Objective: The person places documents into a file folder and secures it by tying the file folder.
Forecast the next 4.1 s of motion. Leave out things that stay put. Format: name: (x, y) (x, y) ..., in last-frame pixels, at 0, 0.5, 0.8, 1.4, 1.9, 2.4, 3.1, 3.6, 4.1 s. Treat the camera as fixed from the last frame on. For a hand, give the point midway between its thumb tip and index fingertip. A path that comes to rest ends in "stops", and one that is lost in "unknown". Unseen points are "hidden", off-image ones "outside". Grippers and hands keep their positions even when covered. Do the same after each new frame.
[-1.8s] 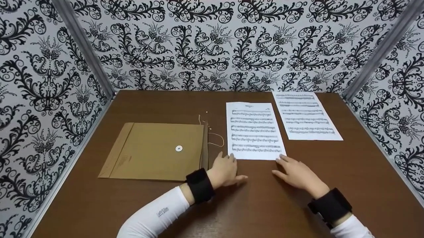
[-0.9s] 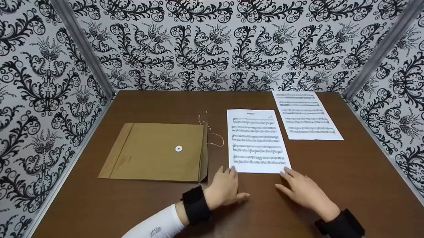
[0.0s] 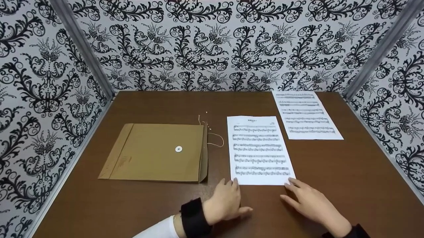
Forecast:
left hand: (246, 199) (247, 205) (246, 202) (241, 185) (241, 180) stops
right hand: (283, 194) (285, 199) (287, 197) (289, 173) (288, 163) (287, 156) (288, 152) (280, 154) (280, 152)

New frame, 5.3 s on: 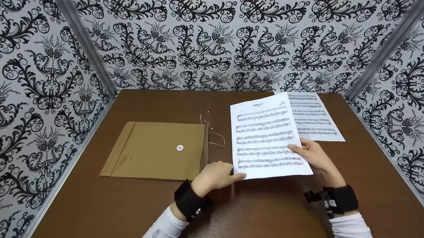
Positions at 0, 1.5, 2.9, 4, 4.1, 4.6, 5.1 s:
sheet music page with title: (266, 138) (255, 136) (247, 149) (246, 154) (246, 154) (249, 144) (251, 134)
left hand: (240, 180) (226, 142) (212, 140) (210, 144) (210, 144) (209, 139) (212, 135)
right hand: (287, 145) (271, 145) (284, 135) (287, 138) (287, 137) (292, 134) (295, 131)

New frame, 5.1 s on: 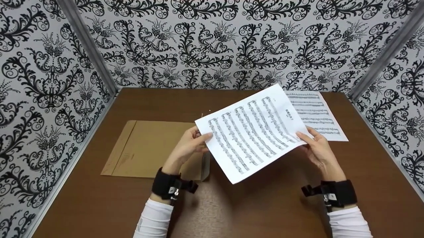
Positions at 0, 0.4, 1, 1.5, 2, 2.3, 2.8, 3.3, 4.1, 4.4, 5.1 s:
sheet music page with title: (254, 134) (249, 131) (248, 131) (244, 141) (244, 149) (244, 156) (248, 160) (247, 161) (246, 148) stops
left hand: (214, 134) (222, 134) (220, 134) (216, 139) (216, 146) (217, 151) (220, 153) (219, 153) (204, 149) (204, 147) (211, 152)
right hand: (299, 131) (295, 130) (293, 133) (290, 143) (290, 147) (286, 147) (278, 152) (273, 153) (272, 142) (271, 139) (272, 137)

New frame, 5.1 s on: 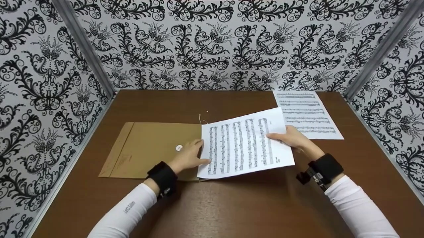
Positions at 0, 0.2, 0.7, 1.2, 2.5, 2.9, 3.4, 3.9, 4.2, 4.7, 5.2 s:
sheet music page with title: (243, 145) (244, 145) (245, 146) (244, 146) (244, 144) (243, 143) (242, 142) (242, 142) (240, 142) (236, 145) (229, 148)
left hand: (208, 152) (210, 154) (211, 157) (211, 156) (200, 154) (199, 154) (199, 153) stops
right hand: (268, 136) (269, 136) (268, 137) (269, 137) (268, 137) (267, 137) (268, 137) (268, 136) (265, 137) (261, 143) (255, 145)

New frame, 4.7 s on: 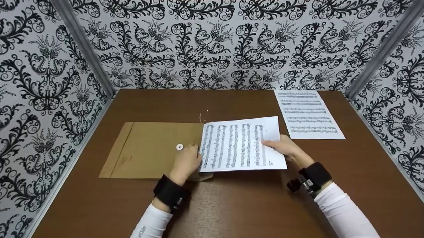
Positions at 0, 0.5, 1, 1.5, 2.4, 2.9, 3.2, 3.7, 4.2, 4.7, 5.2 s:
sheet music page with title: (237, 145) (230, 148) (221, 149) (212, 149) (208, 148) stops
right hand: (263, 144) (256, 145) (247, 145) (237, 144) (229, 144) (231, 143) (239, 145) (242, 149) (236, 147) (229, 146) (223, 146)

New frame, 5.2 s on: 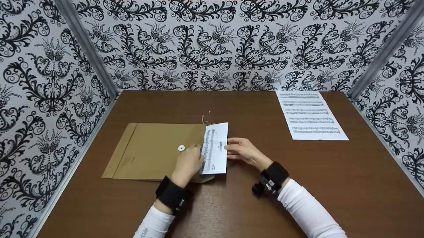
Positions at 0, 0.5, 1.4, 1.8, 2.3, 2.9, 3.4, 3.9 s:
right hand: (225, 147) (221, 147) (219, 149) (217, 150) (210, 151) (206, 151) (203, 151) (201, 151)

